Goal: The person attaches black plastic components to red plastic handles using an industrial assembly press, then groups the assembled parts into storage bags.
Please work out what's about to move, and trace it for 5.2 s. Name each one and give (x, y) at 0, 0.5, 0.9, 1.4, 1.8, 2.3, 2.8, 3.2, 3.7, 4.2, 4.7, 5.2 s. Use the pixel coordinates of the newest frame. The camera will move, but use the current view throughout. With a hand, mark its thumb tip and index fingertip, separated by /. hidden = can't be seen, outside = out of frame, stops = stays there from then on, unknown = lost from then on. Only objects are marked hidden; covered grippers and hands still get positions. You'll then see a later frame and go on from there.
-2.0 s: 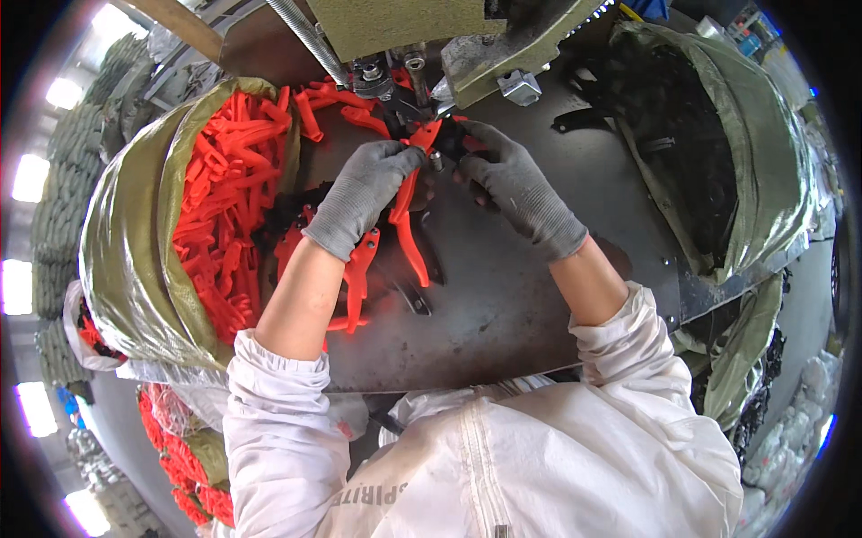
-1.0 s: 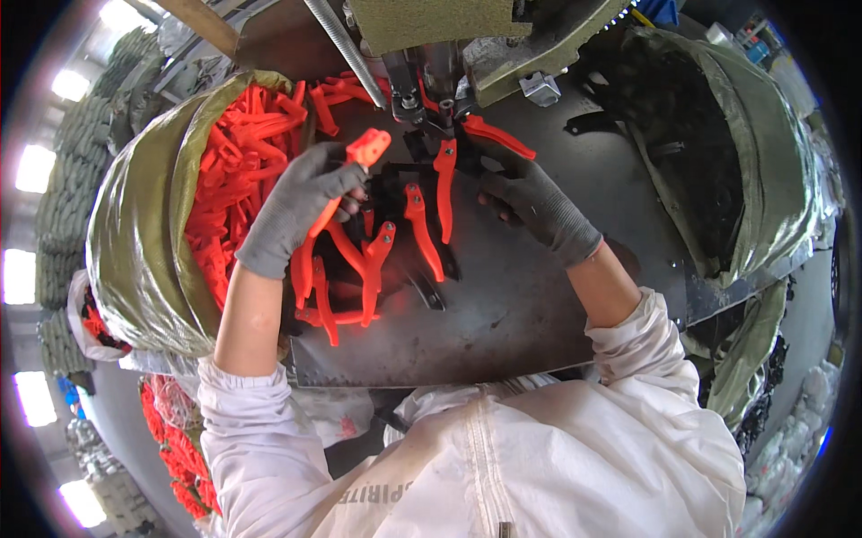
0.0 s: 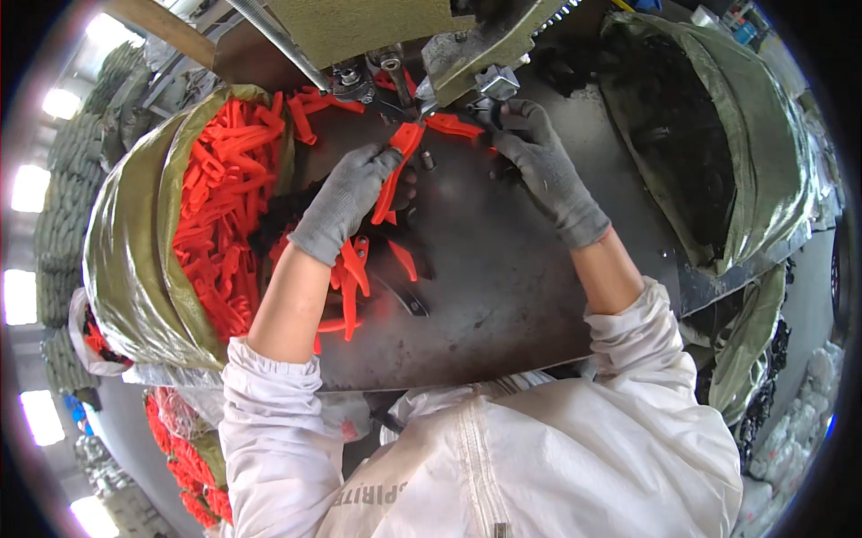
red plastic handle: (393, 172) (389, 171) (389, 180) (407, 191) hidden hidden hidden (348, 251) stops
black plastic tool body: (496, 124) (418, 137) (416, 151) (427, 160) hidden hidden hidden (364, 222) stops
red plastic handle: hidden hidden hidden (256, 193) (451, 166) (387, 169) (395, 170) (407, 177) (410, 178) (448, 186) (380, 245) (320, 303)
black plastic tool body: hidden hidden hidden hidden hidden (622, 96) (434, 133) (432, 146) (432, 146) (452, 153) (399, 225) (351, 299)
left hand: (402, 146)/(411, 158) (412, 147)/(422, 164) (266, 177)/(262, 171) (250, 173)/(259, 176) (472, 191)/(478, 183) (392, 164)/(402, 176) (409, 153)/(417, 168) (255, 158)/(250, 153) (240, 189)/(244, 172) (205, 178)/(192, 171) (200, 163)/(190, 164) (217, 148)/(223, 159)
right hand: (496, 137)/(500, 107) (446, 162)/(443, 132) (455, 170)/(448, 137) (462, 178)/(453, 148) (458, 186)/(437, 167) (640, 122)/(641, 103) (430, 155)/(429, 124) (435, 167)/(431, 156) (447, 170)/(441, 149) (456, 176)/(453, 174) (490, 203)/(500, 158) (707, 213)/(728, 189)

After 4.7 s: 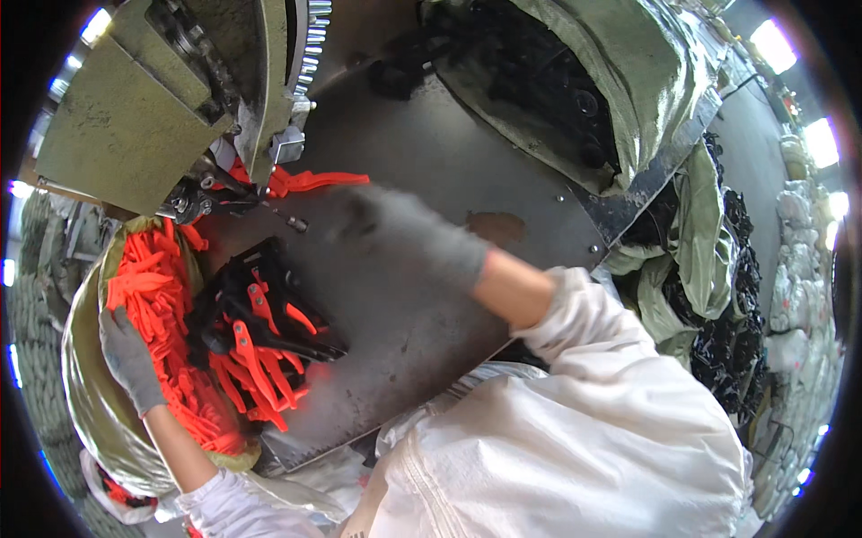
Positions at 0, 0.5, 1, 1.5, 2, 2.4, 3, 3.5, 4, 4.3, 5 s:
red plastic handle: (285, 323) (263, 394) stops
black plastic tool body: (285, 302) (278, 381) stops
red plastic handle: hidden (118, 286) (314, 249) (266, 273) (260, 267) (262, 266) (261, 252) (265, 250) (279, 251) (267, 253) (271, 259)
black plastic tool body: hidden hidden hidden (544, 76) (483, 79) (401, 100) (323, 180) (292, 198) (294, 217) (282, 213) (290, 224)
black plastic tool body: hidden hidden hidden hidden (447, 133) (386, 176) stops
left hand: (125, 314)/(119, 318) (130, 300)/(138, 307) (316, 256)/(325, 252) (263, 258)/(275, 255) (253, 255)/(267, 250) (253, 252)/(266, 246) (257, 227)/(276, 232) (263, 228)/(278, 234) (205, 250)/(207, 237) (175, 291)/(186, 267) (207, 276)/(192, 254)
right hand: (348, 245)/(343, 200) (583, 136)/(594, 102) (561, 106)/(593, 79) (543, 92)/(582, 61) (490, 113)/(504, 71) (427, 121)/(418, 91) (334, 182)/(321, 161) (314, 207)/(306, 179) (317, 231)/(307, 199) (310, 235)/(296, 196) (310, 253)/(299, 218)

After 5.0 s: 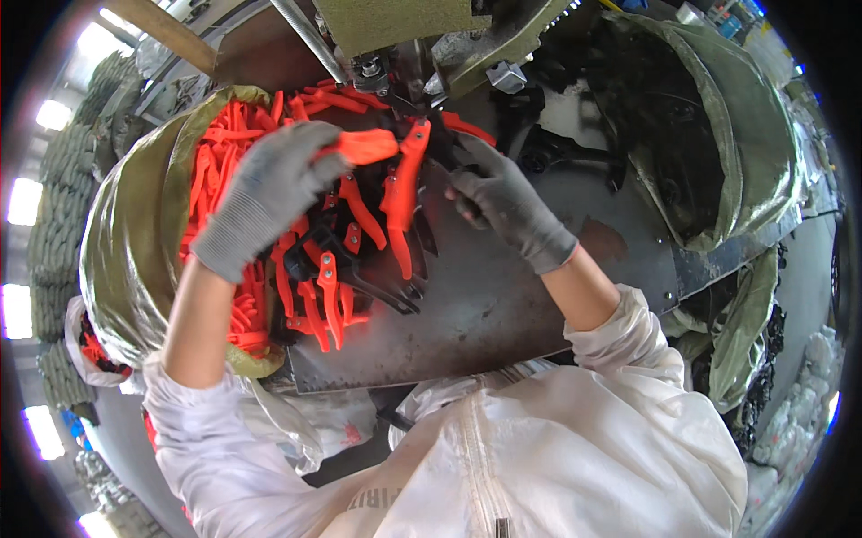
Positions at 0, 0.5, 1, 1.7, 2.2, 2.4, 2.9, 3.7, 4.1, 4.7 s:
red plastic handle: (343, 151) (384, 181) (401, 162) (405, 167) (397, 168) (405, 174) (417, 185) hidden hidden hidden
black plastic tool body: (568, 153) (567, 139) (458, 122) (429, 142) (420, 140) (430, 141) (437, 152) hidden hidden hidden
red plastic handle: hidden hidden hidden hidden (288, 131) (287, 120) (338, 194) (362, 164) (404, 162) (399, 164)
black plastic tool body: hidden hidden hidden hidden (502, 108) (502, 108) (502, 108) (527, 111) (471, 123) (451, 124)
left hand: (348, 154)/(333, 129) (394, 165)/(396, 180) (407, 138)/(417, 153) (405, 155)/(403, 162) (283, 159)/(297, 141) (293, 134)/(283, 122) (353, 215)/(355, 178) (377, 166)/(375, 181) (411, 145)/(420, 152) (405, 145)/(415, 156)
right hand: (454, 184)/(448, 148) (582, 168)/(569, 131) (475, 142)/(468, 111) (446, 161)/(438, 132) (444, 160)/(440, 127) (448, 167)/(443, 136) (449, 179)/(442, 158) (513, 147)/(523, 128) (487, 138)/(484, 114) (471, 135)/(465, 116)

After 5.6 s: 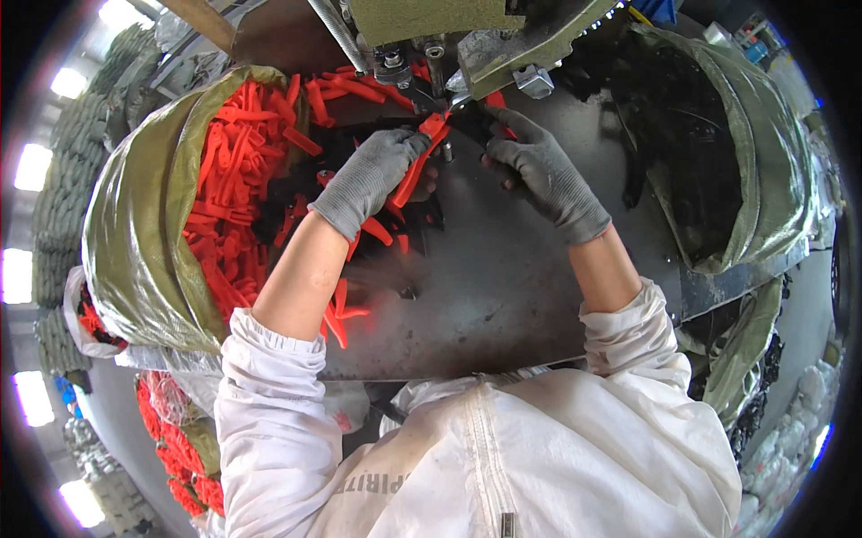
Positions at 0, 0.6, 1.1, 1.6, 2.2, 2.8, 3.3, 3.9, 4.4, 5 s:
black plastic tool body: (353, 283) (353, 283) (353, 283) (353, 283) (353, 283) (353, 283) (337, 259) hidden hidden hidden
red plastic handle: (419, 156) (433, 158) (435, 168) (441, 179) (419, 181) (368, 210) (350, 196) hidden hidden hidden
black plastic tool body: (471, 125) (478, 136) (472, 142) (465, 150) (435, 157) (356, 168) hidden hidden hidden hidden
bunch of red and black assembled tools: hidden hidden hidden (350, 224) (350, 224) (323, 231) (316, 213) (351, 205) (207, 300) (243, 398)
left hand: (432, 132)/(439, 148) (435, 149)/(438, 157) (404, 162)/(411, 164) (405, 164)/(414, 168) (348, 275)/(341, 238) (333, 302)/(285, 300) (298, 257)/(273, 257) (324, 325)/(304, 283) (211, 446)/(191, 381) (266, 418)/(270, 408)
right hand: (496, 144)/(496, 113) (479, 158)/(474, 121) (480, 169)/(476, 135) (479, 173)/(476, 146) (457, 178)/(452, 141) (361, 190)/(355, 147) (348, 182)/(343, 160) (401, 221)/(408, 181) (282, 401)/(245, 341) (234, 409)/(208, 390)

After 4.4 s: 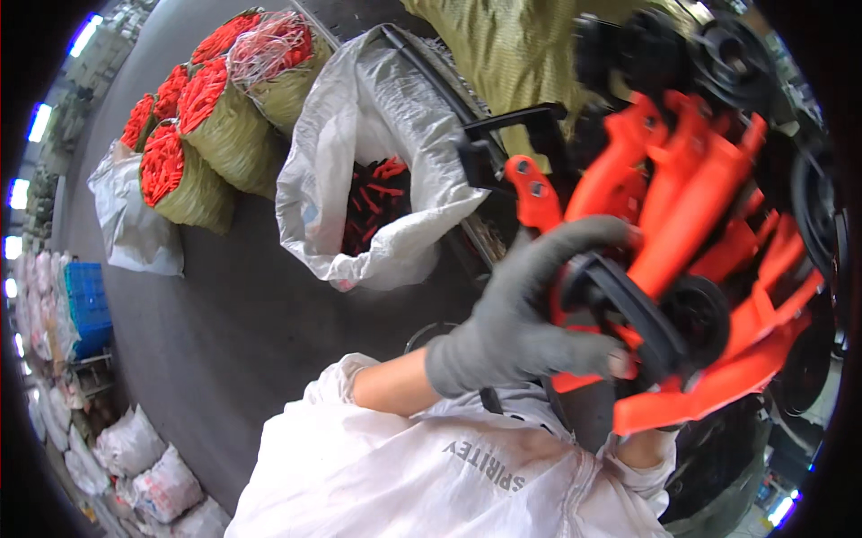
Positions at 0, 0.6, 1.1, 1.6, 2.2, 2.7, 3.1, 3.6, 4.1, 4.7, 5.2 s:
bunch of red and black assembled tools: (680, 235) (365, 176) hidden hidden hidden hidden hidden hidden hidden hidden hidden
red plastic handle: hidden hidden hidden hidden hidden (664, 267) (705, 314) (704, 328) (709, 334) (691, 334) (647, 337)
black plastic tool body: hidden hidden hidden hidden hidden (724, 457) (712, 392) (718, 349) (718, 347) (707, 346) (663, 340)
red plastic handle: hidden hidden hidden hidden hidden hidden (709, 296) (709, 296) (688, 272) (747, 379) (723, 349)
left hand: (621, 379)/(611, 234) (339, 210)/(351, 208) (401, 219)/(393, 192) (580, 194)/(596, 170) (693, 298)/(712, 267) (667, 293)/(676, 273) (718, 330)/(705, 327) (726, 345)/(713, 342) (669, 258)/(678, 239) (723, 370)/(719, 357) (710, 339)/(697, 336)
right hand: (609, 374)/(656, 305) (406, 204)/(413, 149) (530, 316)/(534, 292) (649, 417)/(660, 404) (679, 492)/(698, 497) (714, 465)/(726, 463) (718, 400)/(735, 381) (724, 373)/(733, 351) (721, 376)/(720, 362) (711, 376)/(716, 355) (723, 446)/(735, 438)

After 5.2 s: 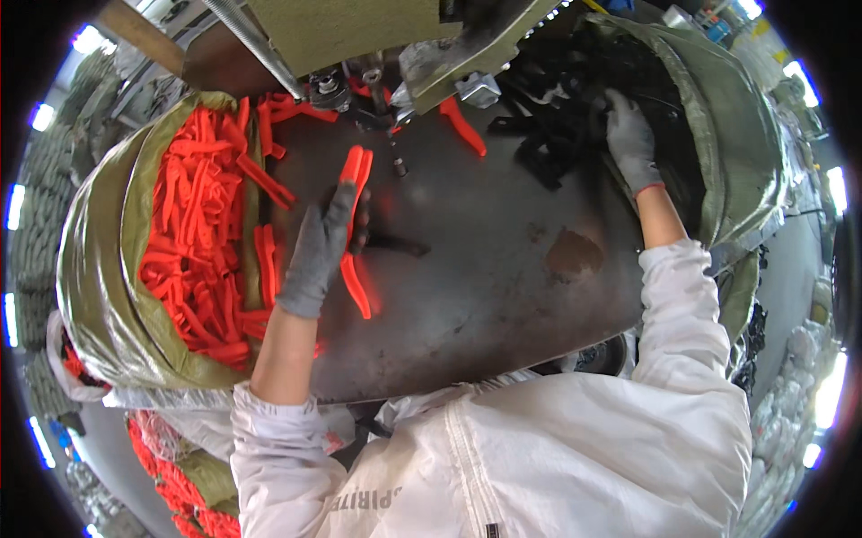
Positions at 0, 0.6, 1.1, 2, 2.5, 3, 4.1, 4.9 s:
red plastic handle: (352, 192) (352, 182) (362, 187) (353, 207) (378, 212) hidden (328, 315) (328, 315)
black plastic tool body: (599, 114) (402, 166) (424, 139) (407, 152) (408, 167) hidden (366, 253) (366, 253)
red plastic handle: hidden hidden (260, 261) (264, 265) (321, 199) (410, 185) (368, 183) (362, 197)
black plastic tool body: hidden hidden hidden hidden hidden (586, 85) (412, 148) (399, 154)
left hand: (361, 192)/(369, 200) (353, 165)/(366, 170) (371, 163)/(384, 169) (267, 267)/(249, 254) (333, 211)/(332, 205) (397, 191)/(402, 200) (379, 161)/(392, 175) (270, 339)/(269, 297)
right hand: (613, 113)/(608, 92) (429, 190)/(437, 131) (438, 155)/(439, 124) (409, 175)/(408, 145) (419, 190)/(413, 162) (553, 97)/(550, 83) (430, 174)/(424, 135) (419, 173)/(415, 144)

